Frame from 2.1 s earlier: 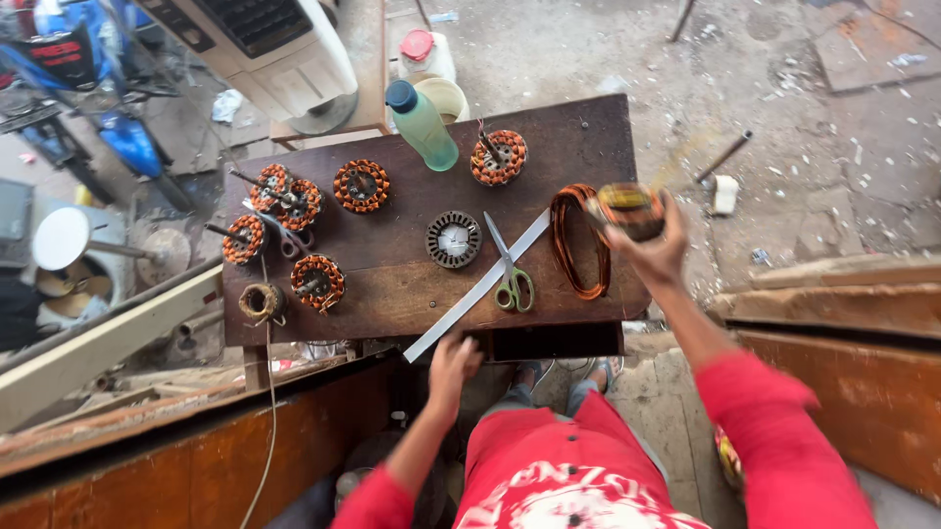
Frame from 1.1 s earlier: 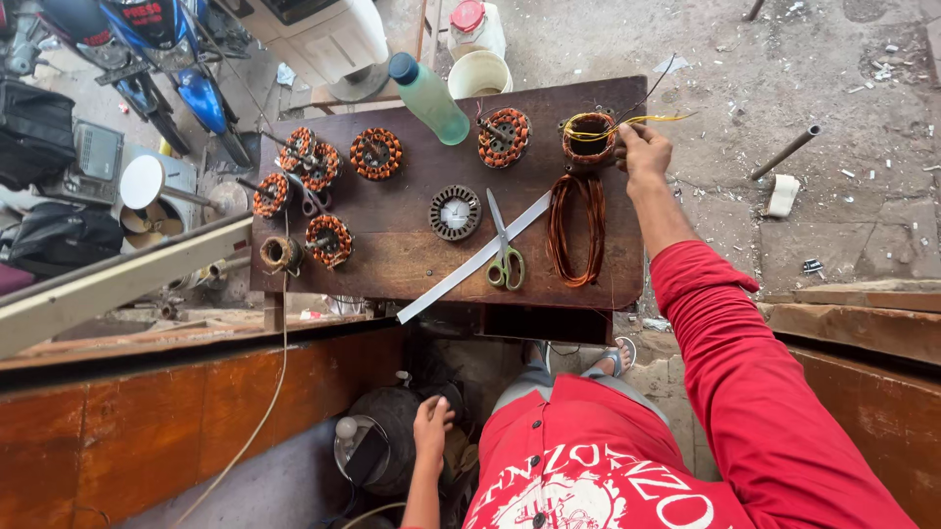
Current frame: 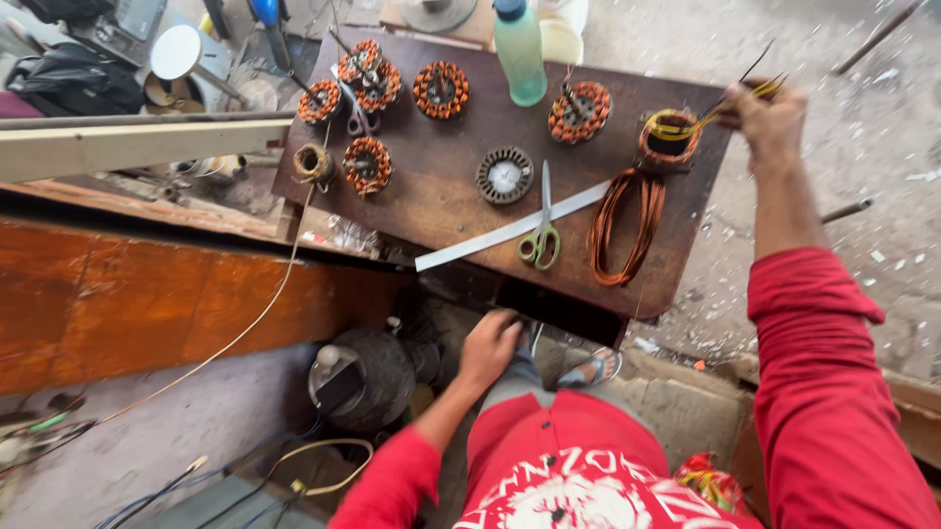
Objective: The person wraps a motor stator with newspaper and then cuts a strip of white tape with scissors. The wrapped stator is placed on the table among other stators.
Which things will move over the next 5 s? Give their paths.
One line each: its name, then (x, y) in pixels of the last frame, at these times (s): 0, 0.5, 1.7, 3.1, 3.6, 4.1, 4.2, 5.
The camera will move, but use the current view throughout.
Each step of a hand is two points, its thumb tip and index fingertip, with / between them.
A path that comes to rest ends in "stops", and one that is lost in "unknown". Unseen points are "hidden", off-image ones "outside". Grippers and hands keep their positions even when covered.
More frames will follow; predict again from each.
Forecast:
copper-wound stator with yellow lead wires: (669, 140) (651, 153) (661, 152) (737, 262) stops
left hand: (513, 325)/(509, 311) (673, 204)/(672, 145) (451, 377)/(441, 362) (630, 520)/(647, 518) outside outside outside outside
right hand: (733, 88)/(736, 82) (711, 140)/(713, 136) (673, 139)/(673, 140) outside outside outside outside outside

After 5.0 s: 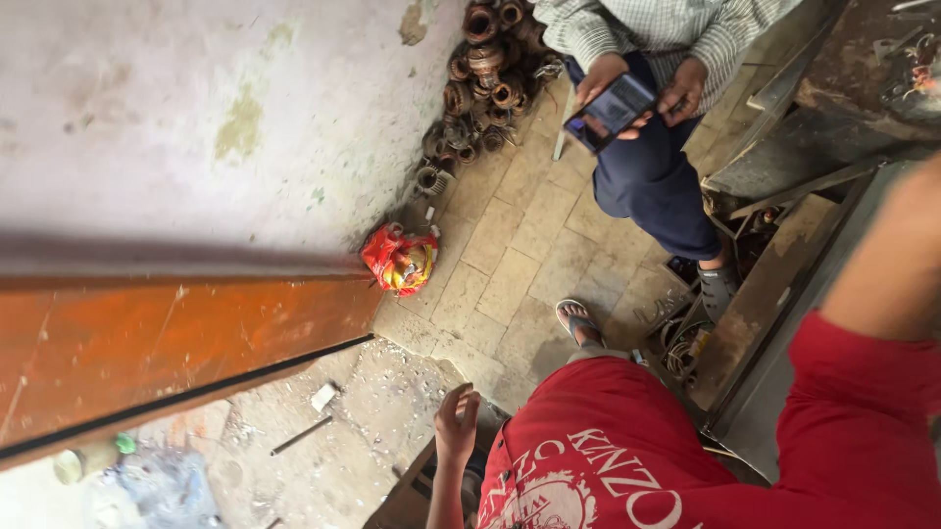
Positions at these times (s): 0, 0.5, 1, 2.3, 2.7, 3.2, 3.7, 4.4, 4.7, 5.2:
folded newspaper: (613, 295) (382, 428) (386, 369) (402, 404) (405, 382) (414, 378) (350, 354) (427, 370) (428, 368) (397, 371)
left hand: (475, 397)/(471, 386) (360, 452)/(396, 401) (439, 413)/(449, 395) (366, 420)/(381, 399) (394, 424)/(385, 393) (391, 411)/(398, 399) (351, 417)/(352, 404) (392, 397)/(395, 374) (398, 388)/(400, 371) (384, 402)/(367, 389)
right hand: (864, 115)/(867, 104) (432, 434)/(434, 427) (414, 427)/(408, 388) (457, 438)/(427, 421) (411, 406)/(413, 404) (394, 368)/(394, 374) (418, 432)/(388, 389) (425, 390)/(430, 385) (421, 394)/(418, 386) (381, 356)/(348, 348)

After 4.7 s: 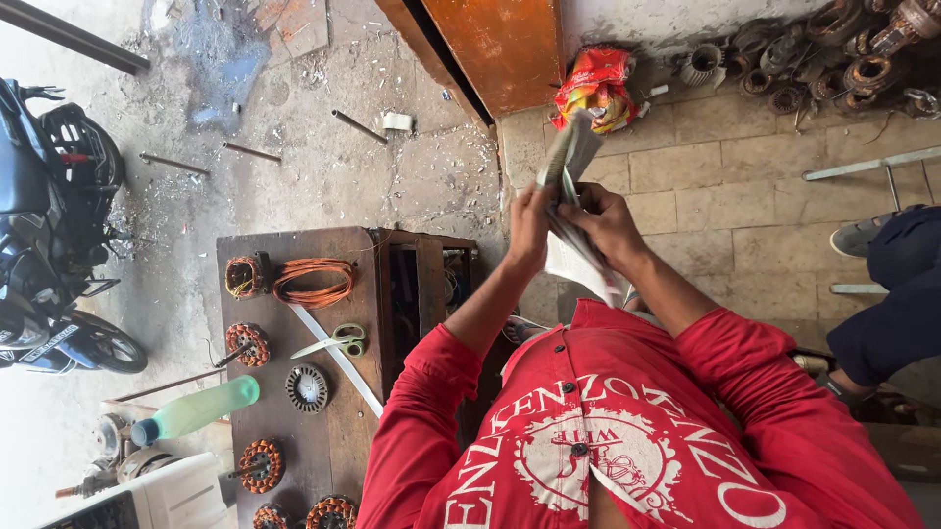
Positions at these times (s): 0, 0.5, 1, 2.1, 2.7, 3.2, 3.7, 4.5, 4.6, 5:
copper-wound stator with yellow lead wires: (246, 275) (246, 275) (246, 275) (246, 275) (246, 275) (246, 275) (246, 275) (246, 275) (246, 275) (271, 294)
folded newspaper: (573, 198) (573, 171) (558, 180) (398, 271) (294, 381) (308, 417) (342, 434) (271, 517) stops
white printed newspaper sheet: hidden hidden hidden (704, 134) (482, 242) (208, 376) (139, 478) (207, 397) (205, 410) (214, 423)
left hand: (551, 185)/(562, 174) (544, 182)/(546, 156) (524, 179)/(529, 148) (272, 246)/(276, 245) (226, 497)/(228, 496) outside (325, 504)/(328, 500) (322, 404)/(278, 417) (331, 399)/(285, 411) (351, 397)/(313, 405)
right hand: (565, 210)/(567, 202) (587, 145)/(580, 105) (556, 179)/(538, 159) (776, 93)/(782, 79) unknown

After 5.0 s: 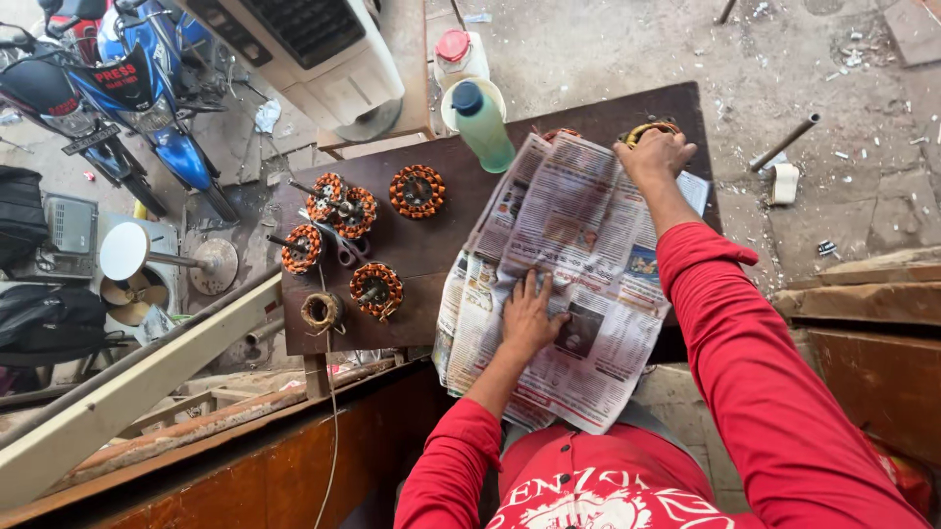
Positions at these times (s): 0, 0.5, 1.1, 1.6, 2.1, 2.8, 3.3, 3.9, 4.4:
copper-wound stator with yellow lead wires: (653, 143) (717, 123) (594, 291) (582, 278) (582, 278) (597, 270) (603, 274) hidden hidden
white printed newspaper sheet: (581, 279) (581, 279) (581, 279) (601, 263) (598, 259) (613, 248) (621, 242) (600, 258) (574, 269)
left hand: (568, 316)/(547, 269) (565, 315)/(545, 271) (543, 300)/(547, 267) (515, 359)/(511, 352) (547, 270)/(555, 268) (577, 270)/(581, 274) (568, 304)/(554, 289) (556, 299)/(582, 283) (560, 299)/(592, 287)
right hand: (618, 144)/(657, 139) (731, 128)/(725, 128) (594, 313)/(597, 307) (627, 373)/(635, 361) (624, 379)/(627, 356) (594, 311)/(597, 284) (590, 316)/(593, 304) (578, 321)/(601, 302) (591, 339)/(603, 297)

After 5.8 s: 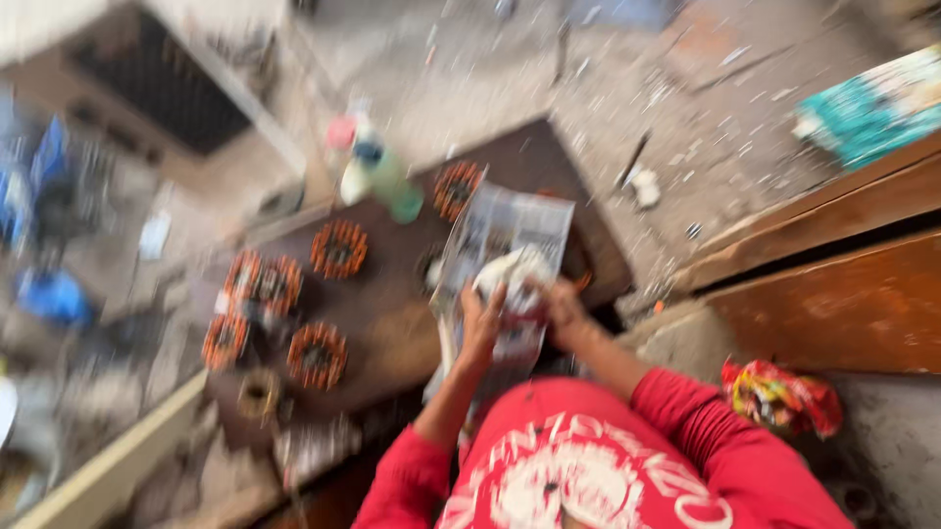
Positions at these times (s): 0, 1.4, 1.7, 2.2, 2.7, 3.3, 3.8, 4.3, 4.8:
folded newspaper: (500, 264) (442, 271) (399, 296) (345, 329) (358, 446) (385, 399) hidden hidden hidden
white printed newspaper sheet: (513, 282) (536, 186) stops
yellow and purple newspaper sheet: hidden hidden hidden (510, 294) (480, 332) (496, 345) (492, 297) (636, 318) (556, 293)
left hand: (498, 294)/(481, 277) (428, 290)/(429, 294) (428, 294)/(434, 298) (430, 302)/(427, 290) (386, 397)/(386, 390) (423, 301)/(429, 302) (427, 379)/(409, 356) (534, 294)/(534, 294) (517, 275)/(540, 271)
right hand: (530, 284)/(523, 284) (446, 297)/(449, 245) (444, 291)/(429, 274) (450, 325)/(444, 320) (496, 389)/(487, 384) (516, 371)/(504, 364) (522, 328)/(502, 326) (595, 214)/(585, 183) (556, 318)/(559, 273)

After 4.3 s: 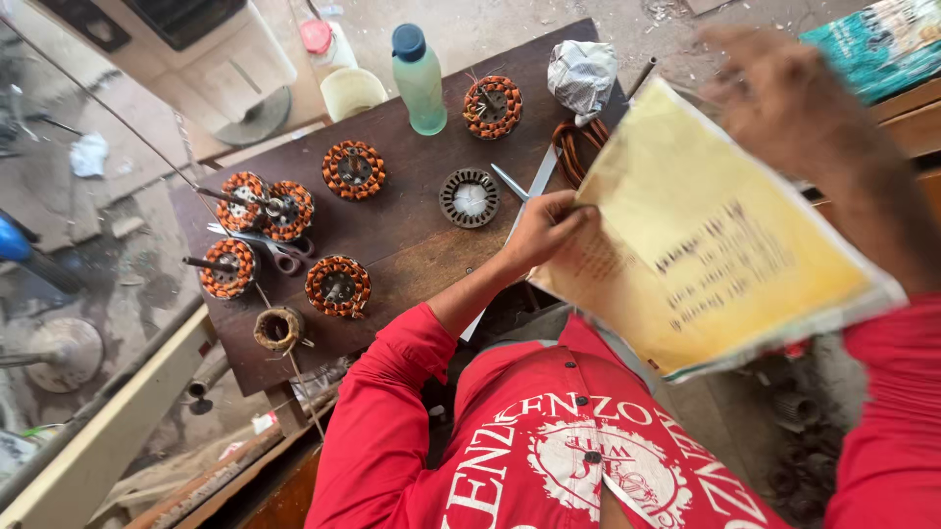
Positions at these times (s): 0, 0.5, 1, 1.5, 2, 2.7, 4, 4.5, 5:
yellow and purple newspaper sheet: (706, 235) (604, 217) (575, 206) (543, 237) (563, 207) (571, 194) (705, 242) (643, 187) (639, 157)
round copper-wound fan stator with shaft: (493, 107) (493, 107) (493, 107) (493, 107) (493, 107) (745, 140) hidden (650, 206) (643, 174)
left hand: (589, 216)/(586, 217) (560, 199)/(582, 195) (560, 211)/(585, 209) (526, 218)/(550, 212) (531, 222)/(555, 213) (565, 217)/(585, 212) (649, 243)/(679, 218) (638, 184)/(664, 168) (608, 168)/(628, 154)
right hand: (708, 101)/(699, 63) (606, 243)/(609, 195) (579, 235)/(574, 201) (547, 267)/(527, 220) (529, 83)/(556, 2) (765, 189)/(722, 136) (683, 252)/(642, 245) (734, 172)/(731, 154) (784, 241)/(779, 226)

